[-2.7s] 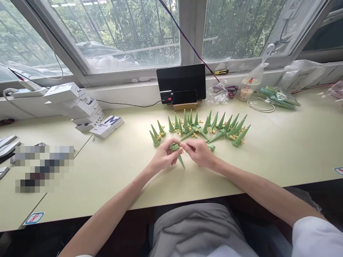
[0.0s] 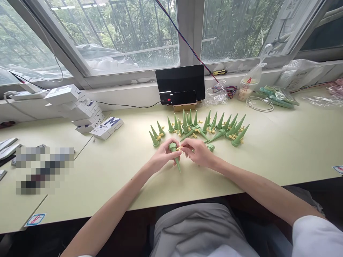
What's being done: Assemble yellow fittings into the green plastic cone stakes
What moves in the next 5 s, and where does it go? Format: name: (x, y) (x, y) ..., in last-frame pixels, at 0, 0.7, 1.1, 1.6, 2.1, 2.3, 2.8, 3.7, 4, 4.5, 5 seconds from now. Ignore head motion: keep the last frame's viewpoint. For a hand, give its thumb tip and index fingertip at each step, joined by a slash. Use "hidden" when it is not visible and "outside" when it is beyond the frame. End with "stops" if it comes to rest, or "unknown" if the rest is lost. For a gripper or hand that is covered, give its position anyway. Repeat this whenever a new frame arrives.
green plastic cone stake: (175, 155) (175, 154) (175, 155) (176, 156) (177, 158) (177, 158) (178, 158) (168, 144) (180, 145) (194, 134) (176, 134)
left hand: (183, 152)/(179, 148) (185, 153)/(178, 149) (185, 154)/(179, 151) (184, 157)/(180, 153) (184, 159)/(182, 155) (184, 159)/(182, 156) (184, 160)/(182, 155) (177, 140)/(172, 141) (178, 141)/(179, 146) (182, 151)/(180, 155) (188, 162)/(182, 170)
right hand: (181, 148)/(182, 152) (182, 149)/(182, 153) (181, 150)/(182, 153) (179, 151)/(183, 154) (182, 155)/(185, 155) (182, 155)/(185, 155) (182, 155)/(185, 155) (178, 154)/(173, 150) (186, 146)/(181, 147) (201, 132)/(200, 137) (173, 127)/(179, 133)

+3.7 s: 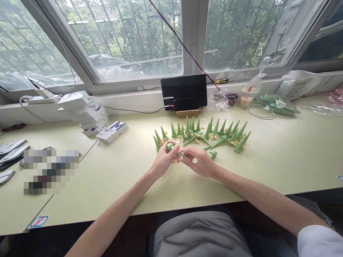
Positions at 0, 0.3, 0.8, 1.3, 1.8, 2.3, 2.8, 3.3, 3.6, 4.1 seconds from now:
green plastic cone stake: (172, 148) (184, 149) (198, 139) (181, 139) (169, 139) stops
green plastic cone stake: hidden hidden (197, 152) (197, 152) (197, 152) (197, 152) (195, 154) (192, 159) (192, 153) (188, 154)
left hand: (181, 145)/(176, 146) (182, 146)/(183, 151) (186, 155)/(184, 160) (192, 167)/(186, 175) (191, 167)/(185, 175) (191, 167)/(184, 176) (190, 167)/(184, 175) (190, 163)/(183, 172) (182, 149)/(183, 161) (189, 154)/(189, 156)
right hand: (182, 159)/(177, 155) (190, 151)/(185, 152) (205, 138)/(204, 143) (177, 132)/(183, 138) (167, 135)/(169, 139) (178, 136)/(180, 138) (198, 156)/(198, 159) (191, 161)/(187, 160) (188, 157)/(188, 151) (188, 163)/(185, 148)

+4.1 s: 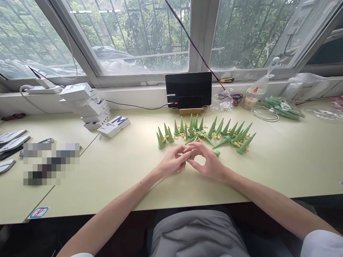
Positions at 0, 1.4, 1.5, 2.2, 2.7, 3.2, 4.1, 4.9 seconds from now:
green plastic cone stake: (190, 152) (173, 135) (173, 134) (174, 136) (183, 143) (186, 146) (189, 148) (189, 148)
small yellow fitting: (205, 161) (205, 161) (205, 161) (188, 162) (189, 161) (190, 151) (190, 153) (192, 155)
green plastic cone stake: (216, 153) (205, 160) (202, 160) (196, 153) (197, 160) stops
left hand: (192, 153)/(192, 155) (165, 131)/(170, 137) (167, 133)/(171, 138) (170, 134)/(171, 139) (180, 139)/(181, 145) (184, 143)/(185, 148) (191, 151)/(191, 153) (190, 153)/(191, 154)
right hand: (191, 161)/(188, 146) (202, 168)/(201, 164) (200, 166)/(200, 164) (188, 165)/(189, 162) (190, 163)/(192, 163) (190, 154)/(190, 156) (190, 158)/(195, 164) (190, 156)/(196, 163)

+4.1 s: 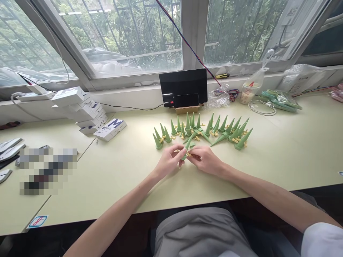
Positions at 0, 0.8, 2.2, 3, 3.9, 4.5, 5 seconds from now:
right hand: (188, 157)/(193, 163) (189, 156)/(194, 162) (189, 152)/(192, 158) (189, 151)/(192, 156) (190, 148)/(194, 157) (189, 152)/(187, 150) (190, 152)/(193, 158)

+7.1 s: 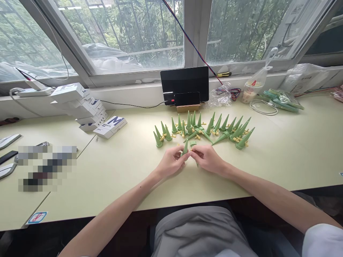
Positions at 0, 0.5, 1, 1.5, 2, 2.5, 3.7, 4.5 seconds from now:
left hand: (192, 154)/(190, 157) (192, 155)/(191, 157) (190, 155)/(186, 159) (190, 153)/(188, 155) (188, 150)/(189, 150) (187, 150)/(188, 150) (189, 154)/(189, 154) (188, 154)/(188, 156)
right hand: (190, 152)/(196, 160) (190, 153)/(197, 160) (190, 151)/(194, 160) (190, 152)/(196, 160) (190, 149)/(191, 155) (190, 150)/(191, 155) (190, 151)/(194, 159) (189, 151)/(193, 158)

